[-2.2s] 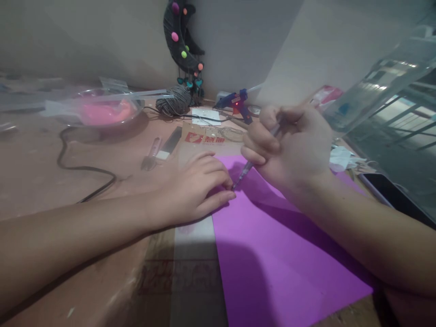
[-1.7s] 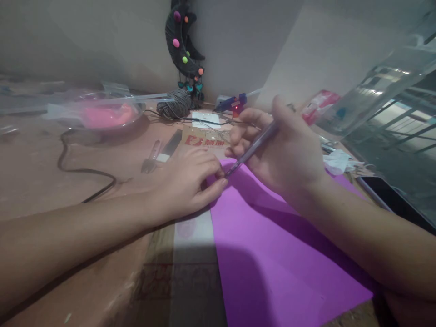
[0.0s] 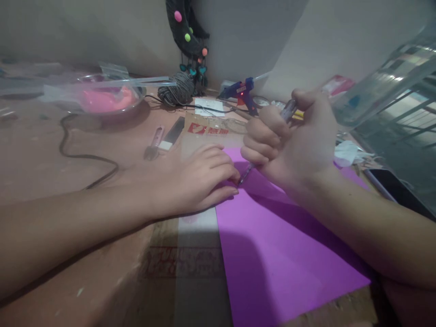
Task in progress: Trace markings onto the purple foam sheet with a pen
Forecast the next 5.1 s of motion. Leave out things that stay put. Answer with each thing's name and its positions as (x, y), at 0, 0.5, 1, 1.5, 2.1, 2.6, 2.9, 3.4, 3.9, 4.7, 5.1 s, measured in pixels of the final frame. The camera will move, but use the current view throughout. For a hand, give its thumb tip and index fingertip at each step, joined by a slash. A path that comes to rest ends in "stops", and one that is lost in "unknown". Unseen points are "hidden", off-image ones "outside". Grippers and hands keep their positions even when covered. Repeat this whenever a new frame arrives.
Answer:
silver-grey pen: (268, 139) (285, 107) (274, 140) (276, 137) (277, 138) (278, 138) (280, 137) (281, 142) (294, 135) (320, 192) (291, 198)
left hand: (241, 192)/(232, 187) (219, 161)/(218, 159) (211, 155)/(213, 145) (211, 154)/(213, 147) (210, 154)/(214, 147) (210, 155)/(214, 149) (210, 154)/(214, 149) (210, 155)/(214, 149) (210, 154)/(213, 150) (214, 160)/(218, 160) (214, 159)/(219, 159)
right hand: (326, 42)/(294, 134) (291, 58)/(257, 111) (243, 139)/(250, 144) (240, 139)/(254, 145) (243, 143)/(256, 147) (244, 143)/(257, 147) (248, 145)/(261, 147) (251, 150)/(266, 152) (256, 136)/(270, 143) (244, 185)/(261, 178) (235, 195)/(254, 197)

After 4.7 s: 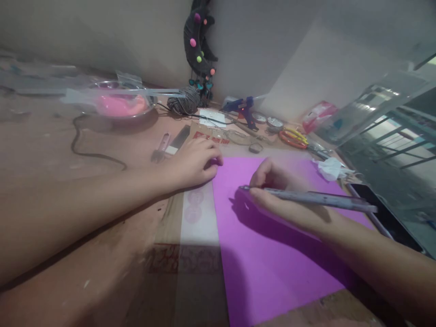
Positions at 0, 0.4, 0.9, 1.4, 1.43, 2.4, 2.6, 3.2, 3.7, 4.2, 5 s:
silver-grey pen: (307, 198) (283, 203) (276, 207) (278, 207) (278, 207) (282, 204) (286, 198) (290, 188) (290, 181) (289, 177) (286, 173)
right hand: (243, 190)/(259, 185) (235, 199)/(251, 202) (226, 204)/(245, 207) (230, 204)/(247, 206) (230, 204)/(248, 205) (237, 201)/(253, 203) (240, 196)/(257, 200) (249, 188)/(264, 192) (253, 180)/(266, 184) (255, 173)/(266, 178) (254, 168)/(265, 173)

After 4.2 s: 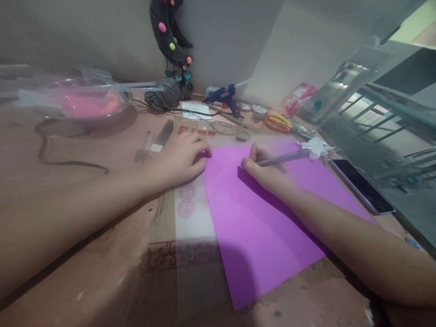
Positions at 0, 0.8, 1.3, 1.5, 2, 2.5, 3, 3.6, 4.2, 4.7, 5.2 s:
silver-grey pen: (276, 160) (273, 156) (274, 156) (275, 156) (275, 155) (288, 148) (282, 148) (254, 144) (266, 180) (258, 174) (249, 167)
small grey eraser: (243, 137) (243, 137) (243, 137) (243, 137) (243, 137) (243, 137) (243, 137) (239, 138) (239, 172) (237, 165) (232, 157)
thin piece of twine: (226, 128) (226, 128) (226, 128) (226, 128) (226, 128) (226, 128) (226, 128) (226, 128) (237, 153) (235, 144) (231, 138)
left hand: (206, 159)/(208, 159) (205, 159)/(208, 159) (206, 159)/(208, 159) (206, 159)/(208, 159) (206, 159)/(208, 160) (199, 150)/(206, 148) (214, 164)/(212, 158) (215, 173)/(225, 169) (217, 181)/(225, 168) stops
right hand: (244, 160)/(255, 164) (242, 156)/(253, 159) (243, 157)/(254, 159) (244, 158)/(255, 160) (244, 159)/(255, 161) (256, 137)/(266, 149) (254, 144)/(250, 142) (240, 138)/(243, 139) (243, 172)/(241, 173) (242, 166)/(240, 170) (237, 159)/(236, 162)

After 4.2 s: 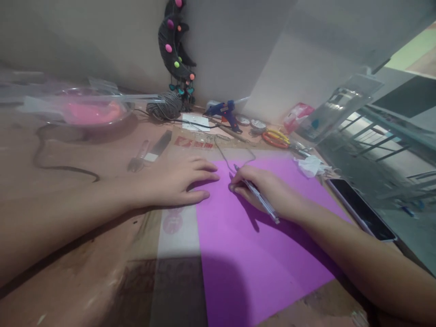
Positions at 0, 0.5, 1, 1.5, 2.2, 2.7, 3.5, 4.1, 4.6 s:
silver-grey pen: (259, 196) (251, 189) (242, 182) (240, 173) (256, 183) (255, 201) (250, 199) (251, 219) (265, 192)
small grey eraser: (232, 186) (230, 179) (226, 170) (224, 164) (229, 179) (225, 196) (225, 184) (219, 205) (235, 181)
thin piece of twine: (230, 167) (229, 158) (225, 152) (223, 145) (227, 157) (230, 170) (223, 164) (226, 179) (223, 173)
right hand: (236, 187)/(234, 188) (235, 180)/(233, 184) (231, 172)/(230, 175) (227, 164)/(225, 166) (235, 181)/(231, 182) (231, 194)/(228, 198) (234, 193)/(229, 198) (228, 210)/(223, 216) (250, 181)/(247, 186)

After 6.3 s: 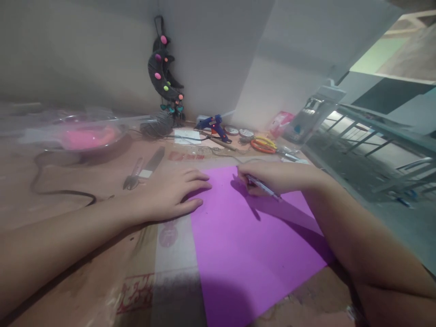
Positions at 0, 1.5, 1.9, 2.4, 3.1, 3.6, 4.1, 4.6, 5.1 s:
silver-grey pen: (261, 186) (253, 176) (253, 175) (251, 197) (255, 194) (255, 193) (256, 191) (256, 189) (257, 186)
small grey eraser: (243, 183) hidden hidden (237, 171) stops
left hand: (201, 200)/(210, 189) (257, 302)/(255, 281) (214, 212)/(216, 223) (195, 184)/(196, 181) stops
right hand: (249, 192)/(249, 188) (235, 169)/(245, 167) (240, 167)/(244, 165) (213, 208)/(225, 207) (215, 201)/(232, 203) (216, 199)/(232, 202) (218, 197)/(234, 201) (220, 196)/(235, 199) (223, 191)/(236, 195)

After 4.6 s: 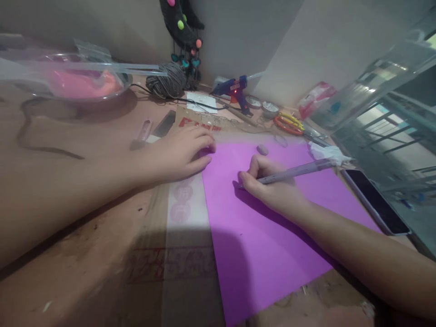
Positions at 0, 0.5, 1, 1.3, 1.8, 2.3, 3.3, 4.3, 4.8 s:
silver-grey pen: (288, 174) (288, 169) (290, 166) (296, 151) (285, 189) (265, 227) (278, 215) (253, 207) (266, 218)
small grey eraser: (262, 149) (262, 149) (262, 149) (262, 149) (249, 169) (234, 192) (240, 180) (234, 178) (237, 189)
left hand: (210, 159)/(211, 155) (211, 158)/(211, 156) (211, 157)/(211, 155) (211, 158)/(210, 156) (217, 182)/(228, 170) stops
right hand: (240, 176)/(257, 182) (244, 170)/(259, 177) (243, 165)/(257, 173) (273, 136)/(268, 137) (248, 172)/(245, 170) (247, 190)/(234, 197) (246, 187)/(241, 194) (230, 186)/(234, 179) (241, 195)/(234, 195)

